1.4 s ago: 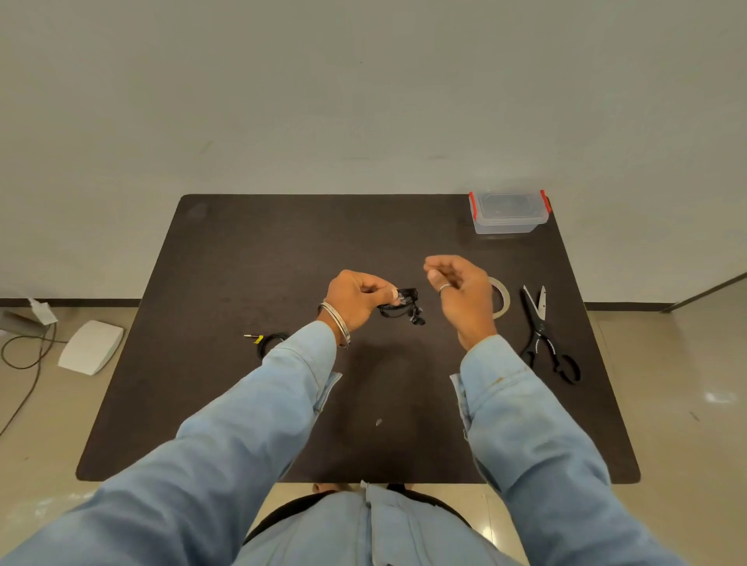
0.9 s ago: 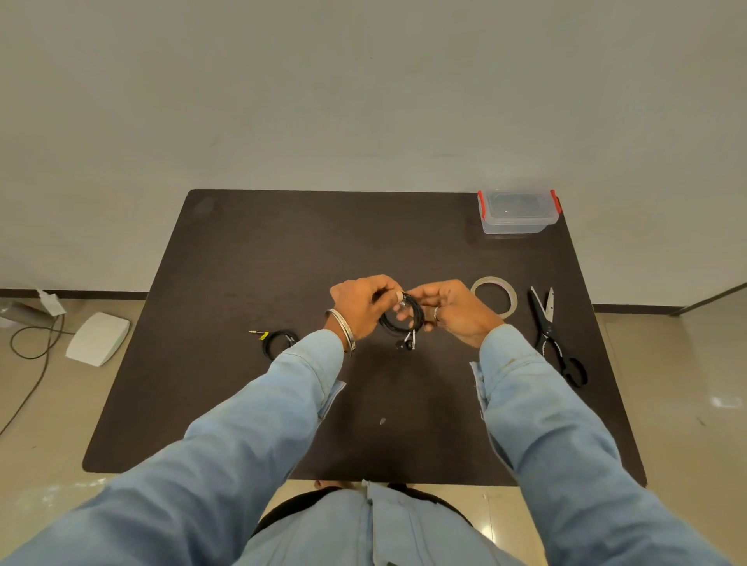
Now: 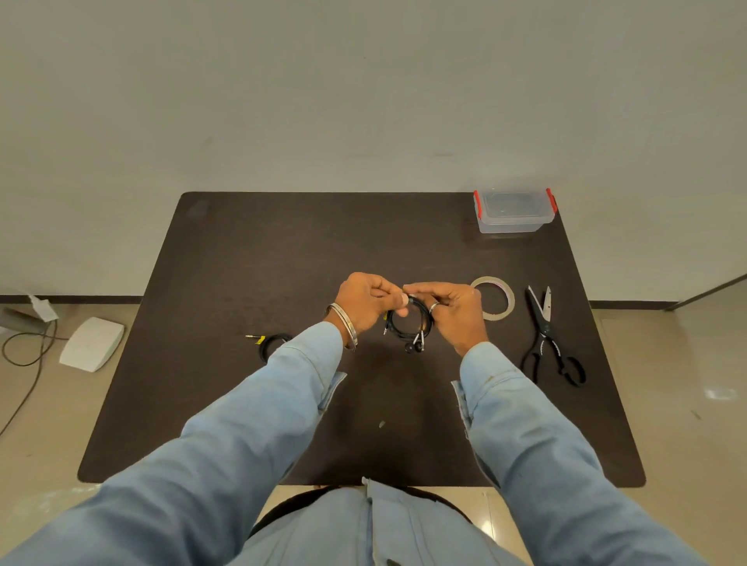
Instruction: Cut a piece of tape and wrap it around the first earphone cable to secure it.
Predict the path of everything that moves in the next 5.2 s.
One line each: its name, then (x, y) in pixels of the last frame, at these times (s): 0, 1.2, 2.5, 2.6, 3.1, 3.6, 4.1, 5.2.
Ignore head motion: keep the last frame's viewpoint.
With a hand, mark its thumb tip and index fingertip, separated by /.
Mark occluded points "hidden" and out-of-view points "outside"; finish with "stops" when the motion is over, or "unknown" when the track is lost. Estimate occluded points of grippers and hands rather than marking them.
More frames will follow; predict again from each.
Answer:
coiled black earphones with yellow tag: (409, 320) (405, 320) (407, 310) (404, 309) (416, 308) (421, 314) (416, 327) (390, 346)
left hand: (404, 300)/(404, 301) (404, 306)/(411, 310) (403, 290)/(405, 303) (399, 286)/(402, 302) (412, 287)/(409, 305) (410, 299)/(411, 306) (409, 312)/(412, 311) (374, 350)/(366, 337)
right hand: (421, 296)/(409, 285) (411, 298)/(420, 265) (446, 317)/(432, 272) (445, 303)/(447, 269) (419, 295)/(415, 288) (428, 302)/(428, 297) (416, 318)/(414, 311) (397, 359)/(398, 348)

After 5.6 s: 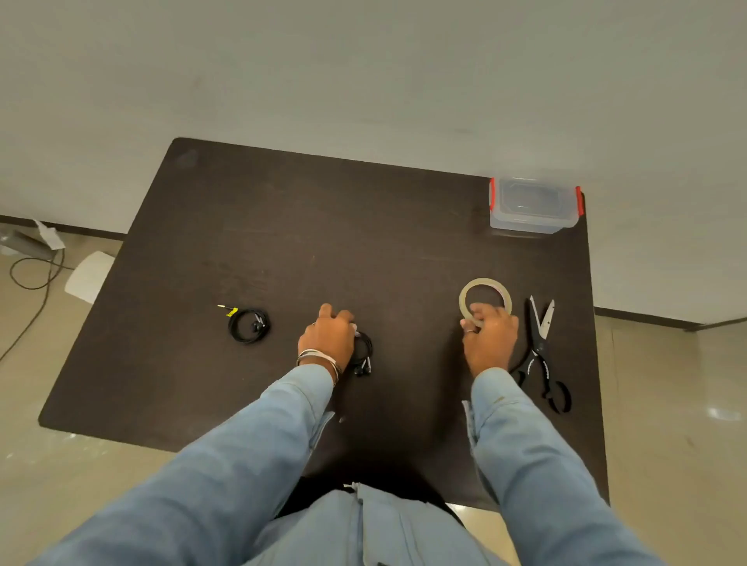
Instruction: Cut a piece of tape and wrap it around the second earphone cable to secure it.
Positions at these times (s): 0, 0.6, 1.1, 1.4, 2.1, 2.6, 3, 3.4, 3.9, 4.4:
roll of clear tape: (484, 302) (488, 301) (476, 301) (466, 309) (457, 307) stops
black-handled scissors: (537, 349) (537, 349) (537, 349) (537, 349) (537, 349) (535, 351) (478, 315) (465, 329) (455, 321) (455, 319)
left hand: (352, 323)/(348, 319) (464, 315)/(455, 299) (448, 308)/(441, 310) (413, 309)/(409, 311) (402, 312)/(400, 314) (403, 312)/(403, 314) (404, 301)/(399, 302) (407, 295)/(403, 291) (412, 302)/(412, 290) (415, 302)/(413, 291)
right hand: (466, 325)/(470, 313) (480, 324)/(477, 317) (479, 323)/(472, 314) (479, 335)/(467, 321) (517, 353)/(526, 341) (515, 383)/(554, 376) (483, 354)/(504, 329) (485, 360)/(497, 329) (477, 345)/(491, 311) (481, 340)/(491, 306)

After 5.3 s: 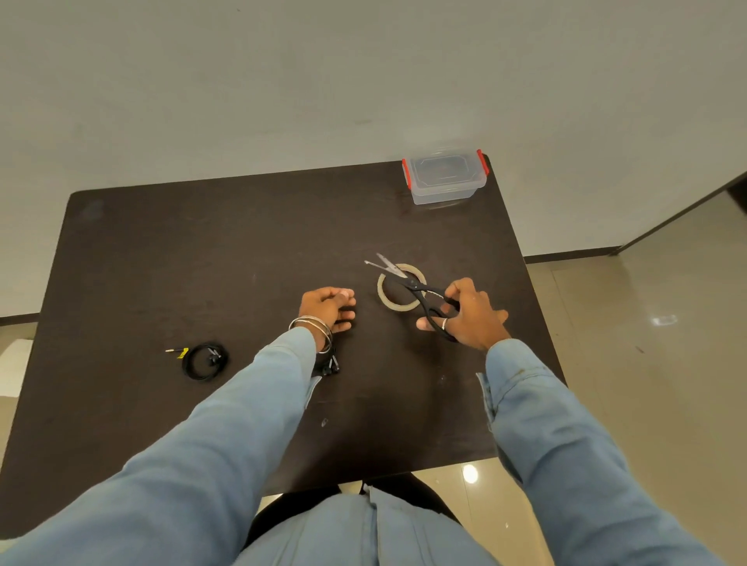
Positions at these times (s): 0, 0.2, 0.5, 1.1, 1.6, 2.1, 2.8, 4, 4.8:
coiled black earphones with yellow tag: (205, 361) (205, 361) (205, 361) (205, 361) (205, 361) (205, 361) (205, 361) (208, 359) (191, 334)
black-handled scissors: (418, 288) (459, 292) (459, 303) stops
piece of clear tape: (351, 294) (352, 297) (346, 309) (221, 339) (157, 340) (181, 312) (177, 315) (208, 292) (175, 297)
left hand: (345, 295)/(354, 295) (349, 299)/(358, 297) (344, 310)/(352, 306) (222, 343)/(217, 326) (159, 344)/(154, 341) (179, 317)/(178, 315) (173, 318)/(174, 314) (186, 350)/(189, 341) (175, 321)/(178, 315)
right hand: (418, 319)/(445, 297) (449, 318)/(479, 308) (458, 337)/(476, 323) (217, 338)/(216, 337) (163, 330)/(161, 335) (190, 294)/(190, 303) (179, 311)/(185, 292) (213, 284)/(220, 281) (185, 290)/(181, 296)

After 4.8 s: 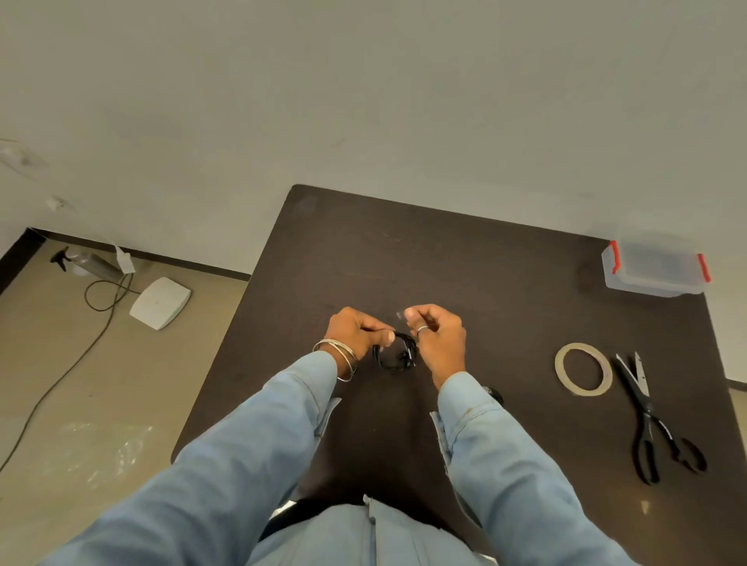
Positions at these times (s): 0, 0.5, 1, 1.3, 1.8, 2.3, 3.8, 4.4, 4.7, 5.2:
coiled black earphones with yellow tag: (396, 351) (407, 352) (405, 352) (405, 348) (407, 354) (408, 351) (408, 351) (413, 357) (410, 361) (408, 367)
left hand: (392, 336)/(391, 330) (401, 325)/(403, 329) (400, 322)/(405, 323) (397, 320)/(402, 320) (402, 327)/(403, 322) (405, 330)/(403, 313) (398, 331)/(402, 336) (410, 338)/(412, 347) (408, 337)/(409, 346) (401, 359)/(406, 349)
right hand: (411, 312)/(406, 315) (413, 323)/(407, 319) (411, 318)/(405, 312) (402, 337)/(401, 315) (409, 326)/(401, 321) (418, 325)/(416, 324) (419, 342)/(415, 334) (413, 345)/(411, 331) (415, 340)/(412, 334) (414, 353)/(412, 353)

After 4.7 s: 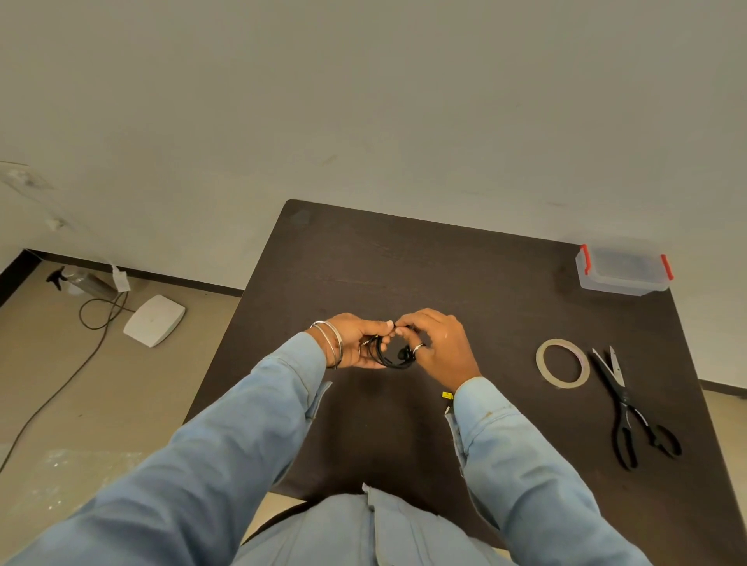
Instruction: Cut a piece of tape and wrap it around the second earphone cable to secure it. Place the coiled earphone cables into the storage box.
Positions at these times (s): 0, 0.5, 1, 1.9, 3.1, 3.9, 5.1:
coiled black earphones with yellow tag: (396, 349) (394, 356) (390, 349) (388, 390) hidden hidden (391, 389)
clear plastic box with red latches: (622, 271) (622, 271) (622, 271) (622, 271) (622, 271) (541, 279) (432, 327)
clear plastic lid: (626, 263) (626, 263) (626, 263) (626, 263) (626, 263) (540, 276) (432, 323)
left hand: (394, 329)/(395, 337) (388, 351)/(393, 341) (385, 335)/(395, 316) (364, 385)/(375, 374) (582, 272)/(574, 267) (511, 265)/(502, 260) (382, 314)/(385, 314)
right hand: (400, 331)/(397, 326) (400, 343)/(399, 344) (404, 343)/(400, 341) (410, 391)/(405, 390) (675, 287)/(680, 286) (585, 286)/(584, 282) (448, 329)/(471, 298)

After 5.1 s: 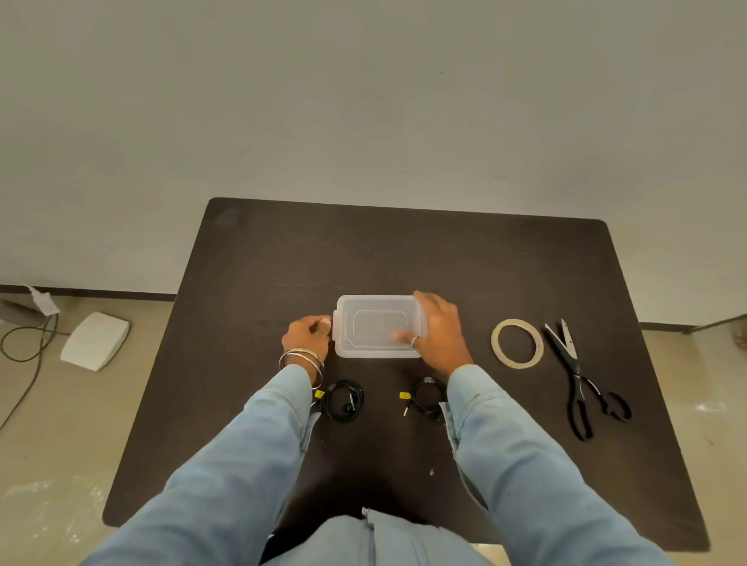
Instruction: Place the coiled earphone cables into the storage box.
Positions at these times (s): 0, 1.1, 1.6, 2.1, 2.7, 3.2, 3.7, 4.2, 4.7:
coiled black earphones with yellow tag: (426, 396) (426, 396) (421, 398) (410, 386) (402, 310) (406, 303) (392, 328) (398, 325) (398, 325)
coiled black earphones with yellow tag: (343, 400) (343, 400) (345, 400) (346, 385) (367, 320) (368, 330) stops
clear plastic lid: (379, 324) (459, 316) stops
left hand: (325, 321)/(329, 319) (334, 335)/(332, 326) (341, 389)/(339, 370) (339, 374)/(340, 361) (357, 311)/(351, 309) (357, 316)/(350, 318) (342, 319)/(341, 305) (340, 308)/(340, 304) (458, 285)/(448, 282)
right hand: (394, 331)/(417, 292) (479, 324)/(474, 325) (417, 381)/(418, 364) (421, 381)/(419, 374) (417, 308)/(413, 300) (424, 297)/(418, 288) (402, 309)/(400, 309) (431, 304)/(432, 306) (491, 315)/(502, 302)

